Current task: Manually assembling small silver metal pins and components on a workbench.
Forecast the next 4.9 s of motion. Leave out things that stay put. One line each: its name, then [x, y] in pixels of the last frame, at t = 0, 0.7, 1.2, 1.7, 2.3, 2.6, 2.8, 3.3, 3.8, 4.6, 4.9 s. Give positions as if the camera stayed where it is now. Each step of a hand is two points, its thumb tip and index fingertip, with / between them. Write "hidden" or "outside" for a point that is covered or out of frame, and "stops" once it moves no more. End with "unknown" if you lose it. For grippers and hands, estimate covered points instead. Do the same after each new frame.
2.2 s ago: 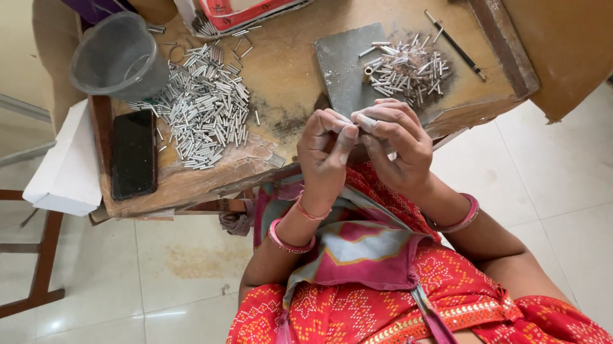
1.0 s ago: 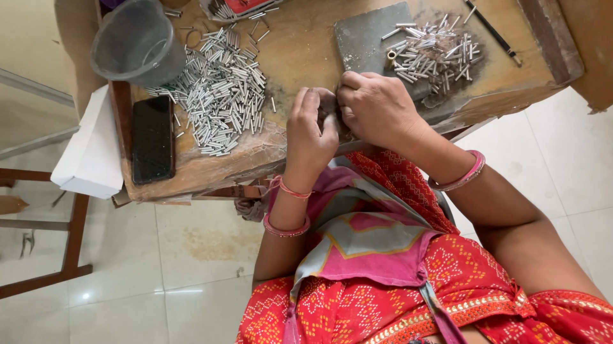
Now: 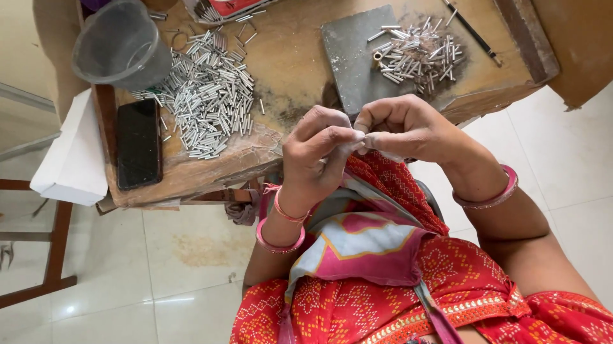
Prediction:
small silver pin: [262, 106] [262, 106] hidden hidden hidden [376, 140] [380, 143] [380, 141] [383, 144] stops
left hand: [356, 139]/[356, 134] [352, 132]/[352, 135] [273, 107]/[271, 105] [361, 134]/[360, 121] [367, 150]/[375, 145] [371, 148]/[360, 144] [374, 150]/[363, 145] [374, 148]/[363, 144] [377, 147]/[368, 143] [379, 148]/[371, 146] [381, 149]/[372, 151]
right hand: [366, 143]/[363, 144] [361, 136]/[364, 129] [368, 121]/[374, 116] [382, 126]/[375, 127] [386, 156]/[380, 145] [395, 145]/[395, 140] [398, 143]/[396, 142] [390, 141]/[392, 134] [399, 143]/[396, 133] [393, 144]/[404, 136] [390, 150]/[397, 144]

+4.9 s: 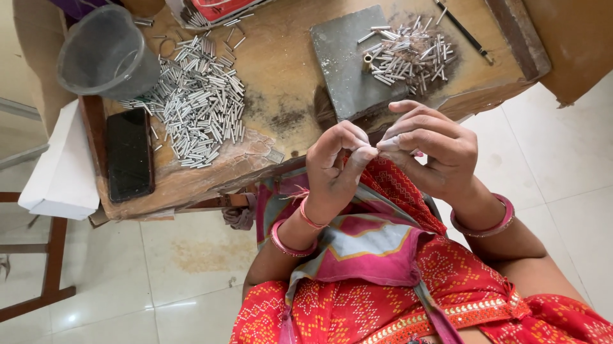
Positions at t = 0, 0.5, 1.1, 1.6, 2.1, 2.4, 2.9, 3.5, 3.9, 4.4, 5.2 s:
small silver pin: [376, 149] [378, 147] [375, 90] hidden hidden hidden hidden hidden hidden hidden hidden
left hand: [372, 150]/[364, 152] [371, 146]/[361, 151] [363, 129]/[324, 88] [292, 93]/[320, 74] [316, 123]/[314, 108] [317, 121]/[313, 116] [342, 142]/[343, 130] [345, 146]/[345, 143] [298, 132]/[294, 134] [318, 133]/[318, 133] [319, 133]/[321, 127]
right hand: [380, 152]/[388, 145] [380, 149]/[387, 139] [388, 88]/[391, 85] [334, 122]/[333, 115] [330, 118]/[327, 110] [325, 117]/[326, 110] [355, 138]/[350, 138] [358, 145]/[363, 140] [328, 134]/[323, 119] [346, 141]/[344, 132] [347, 138]/[346, 134]

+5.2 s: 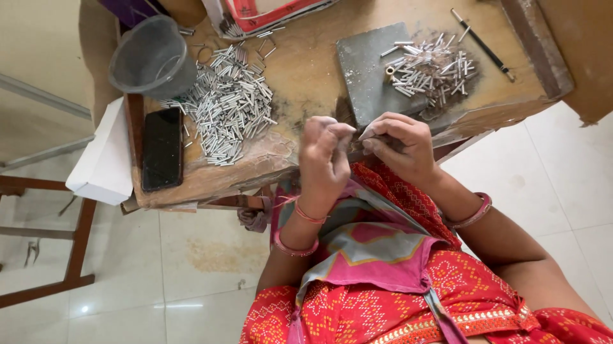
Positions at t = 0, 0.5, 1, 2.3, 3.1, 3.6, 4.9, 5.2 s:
small silver pin: hidden hidden [378, 141] [394, 148] [397, 149] [398, 149] hidden hidden
left hand: [341, 134]/[344, 128] [367, 147]/[373, 139] [377, 149]/[370, 147] [386, 152]/[377, 149] [387, 149]/[379, 151] [392, 152]/[382, 150] [347, 111]/[349, 105] [320, 89]/[338, 84]
right hand: [368, 141]/[367, 136] [386, 142]/[381, 136] [403, 150]/[401, 145] [404, 151]/[401, 135] [406, 147]/[413, 142] [404, 150]/[412, 147] [395, 86]/[401, 84] [354, 127]/[349, 118]

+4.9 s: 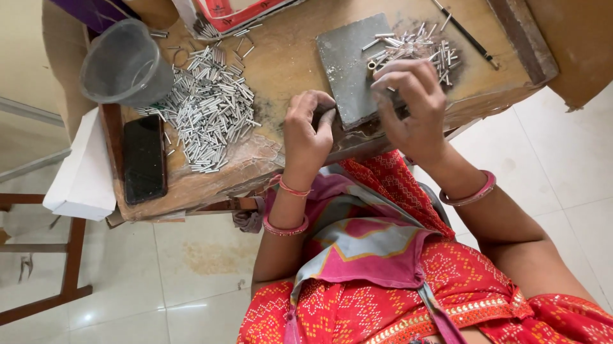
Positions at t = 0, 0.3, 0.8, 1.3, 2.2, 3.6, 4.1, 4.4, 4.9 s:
left hand: [330, 114]/[331, 109] [300, 95]/[318, 88] [322, 122]/[321, 111] [326, 129]/[324, 124] [348, 140]/[348, 142] [369, 145]/[373, 140] [377, 150]/[367, 147] [380, 152]/[370, 148] [375, 146]/[365, 142]
right hand: [374, 89]/[380, 86] [337, 131]/[331, 122] [336, 128]/[336, 120] [348, 116]/[343, 106] [366, 142]/[364, 131] [389, 151]/[374, 138] [405, 143]/[400, 138] [402, 143]/[400, 136] [390, 143]/[387, 108]

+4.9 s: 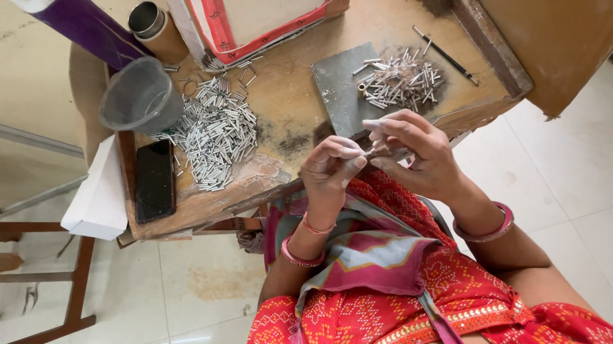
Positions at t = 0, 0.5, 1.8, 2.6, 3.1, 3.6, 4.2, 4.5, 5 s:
left hand: [363, 160]/[354, 156] [364, 156]/[360, 157] [355, 147]/[352, 154] [307, 129]/[320, 113] [316, 146]/[318, 135] [322, 149]/[319, 145] [346, 164]/[345, 161] [342, 160]/[340, 160] [251, 153]/[256, 139]
right hand: [375, 156]/[369, 125] [381, 157]/[378, 148] [365, 150]/[366, 142] [344, 131]/[346, 127] [336, 149]/[334, 142] [331, 146]/[329, 137] [361, 162]/[354, 163] [353, 168]/[348, 155] [357, 162]/[358, 155]

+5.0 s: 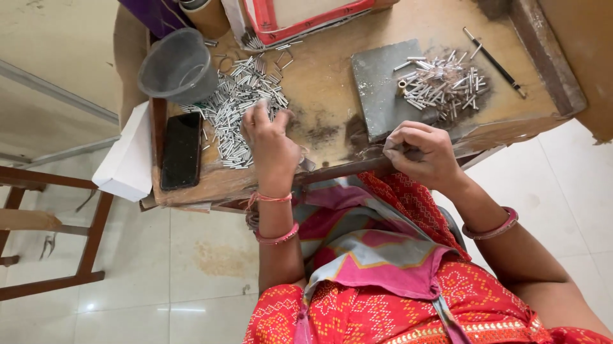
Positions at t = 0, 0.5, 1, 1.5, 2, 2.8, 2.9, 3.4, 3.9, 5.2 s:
small silver pin: hidden hidden hidden [398, 146] [409, 157] [408, 158] [406, 156] [409, 152] [415, 161] hidden
left hand: [283, 129]/[290, 116] [370, 135]/[371, 129] [388, 149]/[394, 141] [395, 157]/[402, 154] [404, 162]/[395, 158] [404, 163]/[396, 161] [403, 161]/[393, 157] [402, 157]/[393, 154] [406, 161]/[401, 160] [389, 149]/[380, 150]
right hand: [391, 152]/[394, 145] [392, 149]/[400, 141] [408, 142]/[403, 142] [415, 160]/[414, 155] [429, 158]/[424, 152] [422, 161]/[421, 155] [418, 155]/[420, 150] [423, 160]/[424, 143] [420, 163]/[424, 154] [397, 146]/[400, 142]

